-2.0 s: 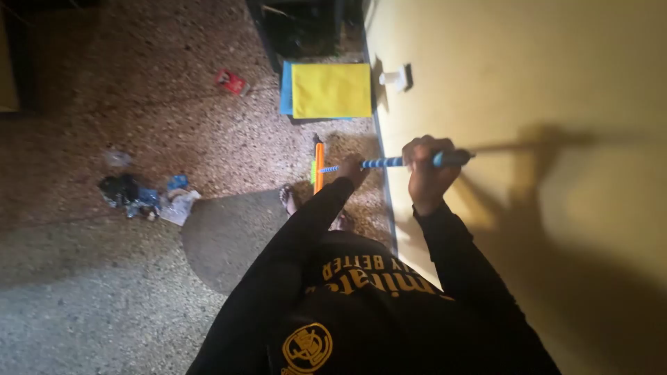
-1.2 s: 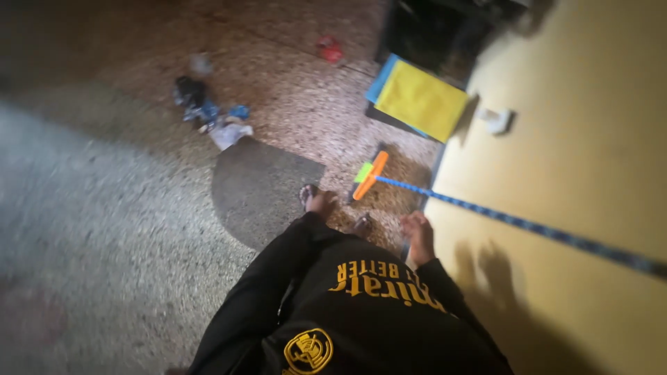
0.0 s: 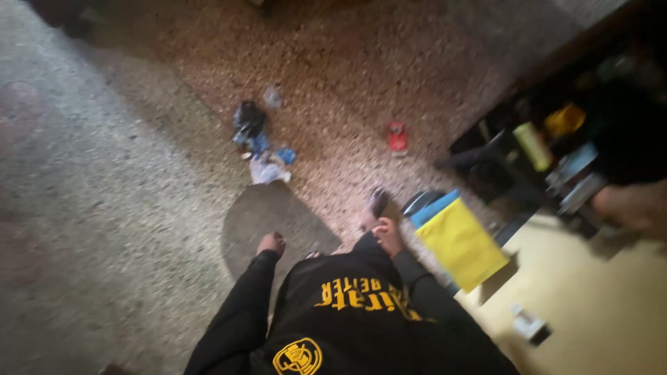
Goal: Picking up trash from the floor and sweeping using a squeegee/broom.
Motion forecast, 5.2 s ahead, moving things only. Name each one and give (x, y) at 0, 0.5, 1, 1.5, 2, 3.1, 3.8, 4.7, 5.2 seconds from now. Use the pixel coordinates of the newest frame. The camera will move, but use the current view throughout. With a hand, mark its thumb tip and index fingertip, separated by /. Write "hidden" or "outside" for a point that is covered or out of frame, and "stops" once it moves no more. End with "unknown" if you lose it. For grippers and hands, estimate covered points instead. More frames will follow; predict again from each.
red packet: (397, 138) (397, 138) (397, 138) (394, 139) (386, 143) (473, 41) outside outside outside
left hand: (285, 240)/(282, 236) (369, 162)/(368, 158) (377, 140)/(376, 136) (389, 141)/(391, 136) (387, 142)/(382, 146) (471, 50)/(458, 52) outside outside outside
right hand: (374, 230)/(379, 218) (406, 165)/(409, 162) (396, 143)/(397, 143) (393, 145)/(409, 145) (389, 143)/(391, 142) (493, 34)/(488, 36) outside outside outside

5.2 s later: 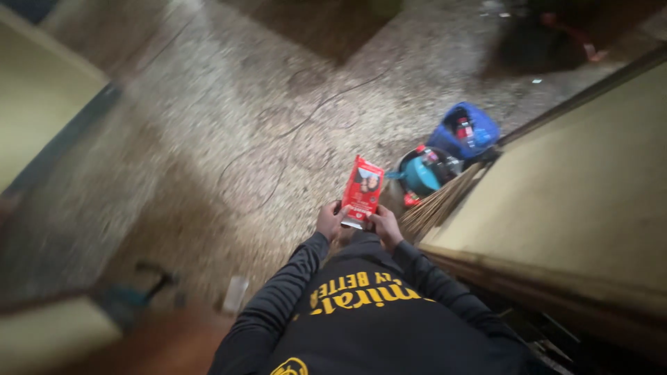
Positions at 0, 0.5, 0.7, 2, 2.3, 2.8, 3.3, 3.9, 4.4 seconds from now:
red packet: (363, 192) (397, 154) (411, 153) (422, 132) (453, 127) (470, 125) stops
left hand: (349, 206)/(350, 203) (383, 143)/(386, 135) (399, 129)/(403, 124) (428, 96)/(439, 95) (452, 87)/(470, 82) (433, 80)/(437, 88) (419, 124)/(424, 133) (371, 203)/(378, 216) (409, 297)/(419, 310)
right hand: (367, 211)/(363, 207) (403, 153)/(404, 149) (412, 146)/(411, 146) (431, 110)/(430, 112) (430, 137)/(433, 141) (436, 88)/(439, 94) (412, 118)/(421, 134) (363, 195)/(365, 211) (416, 298)/(424, 315)

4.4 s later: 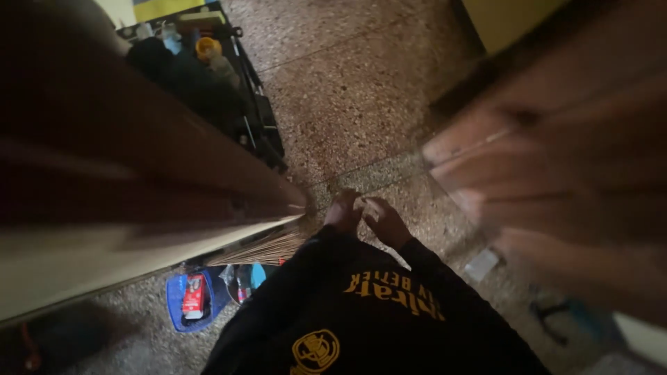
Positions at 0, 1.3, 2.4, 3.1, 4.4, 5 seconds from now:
left hand: (361, 208)/(359, 194) (339, 19)/(332, 8) outside outside outside outside
right hand: (363, 215)/(364, 197) (349, 14)/(346, 5) outside outside outside outside

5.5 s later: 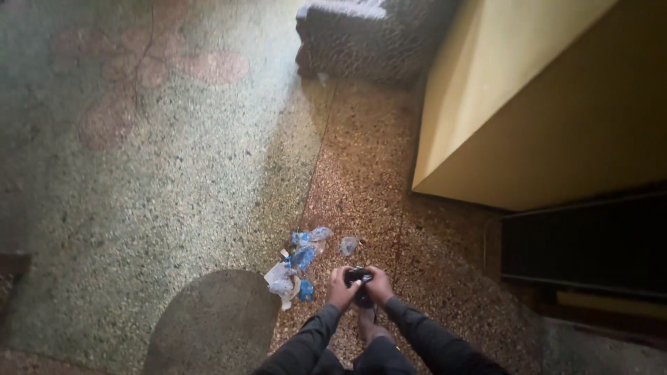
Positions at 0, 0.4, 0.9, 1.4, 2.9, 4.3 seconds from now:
black plastic bag: (359, 281) (362, 293) (396, 318) (501, 373) outside outside
left hand: (356, 278)/(348, 268) (356, 291)/(358, 282) (395, 318)/(397, 303) (495, 368)/(499, 359) outside outside
right hand: (359, 278)/(359, 270) (371, 298)/(374, 280) (409, 329)/(411, 312) outside outside outside

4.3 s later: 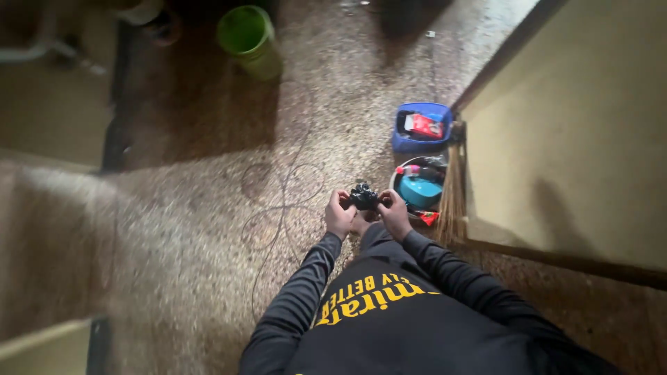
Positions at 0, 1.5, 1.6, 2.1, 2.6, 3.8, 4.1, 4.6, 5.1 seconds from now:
black plastic bag: (363, 197) (420, 114) (430, 113) (430, 113) (430, 113) (430, 113) (430, 113) hidden hidden
left hand: (354, 204)/(349, 197) (400, 112)/(417, 103) (399, 114)/(415, 101) (382, 114)/(395, 113) (395, 180)/(414, 182) (498, 346)/(509, 352) (568, 366)/(583, 374) outside outside
right hand: (376, 204)/(378, 198) (398, 124)/(420, 121) (398, 127)/(420, 125) (380, 123)/(397, 121) (383, 191)/(401, 197) (503, 365)/(508, 363) outside outside outside

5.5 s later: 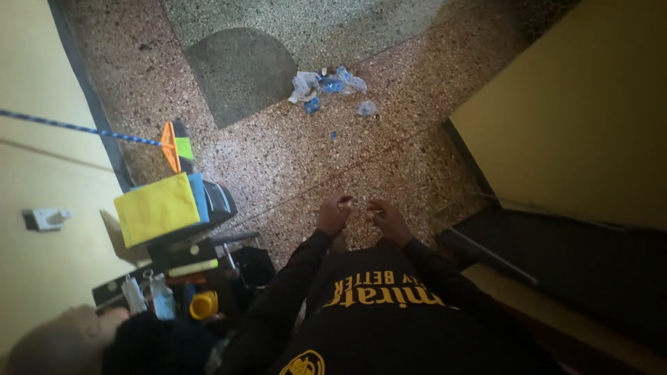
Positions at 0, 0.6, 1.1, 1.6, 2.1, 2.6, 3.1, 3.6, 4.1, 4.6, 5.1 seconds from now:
crumpled clear plastic: (368, 108) (368, 108) (368, 108) (368, 108) (359, 105) (357, 114) (355, 99) (353, 100) (372, 66) (417, 50) (441, 54)
left hand: (350, 206)/(350, 198) (353, 124)/(353, 121) (362, 91)/(362, 89) (345, 104)/(346, 103) (355, 114)/(352, 109) (354, 116)/(351, 113) (351, 103)/(349, 99) (354, 104)/(351, 96) (369, 68)/(370, 63) (413, 39)/(427, 21) (425, 52)/(438, 39)
right hand: (372, 214)/(370, 201) (372, 132)/(370, 123) (381, 100)/(381, 96) (364, 116)/(367, 113) (361, 114)/(367, 100) (361, 111)/(359, 108) (361, 97)/(355, 91) (353, 100)/(356, 93) (368, 78)/(377, 62) (413, 68)/(419, 58) (440, 62)/(448, 60)

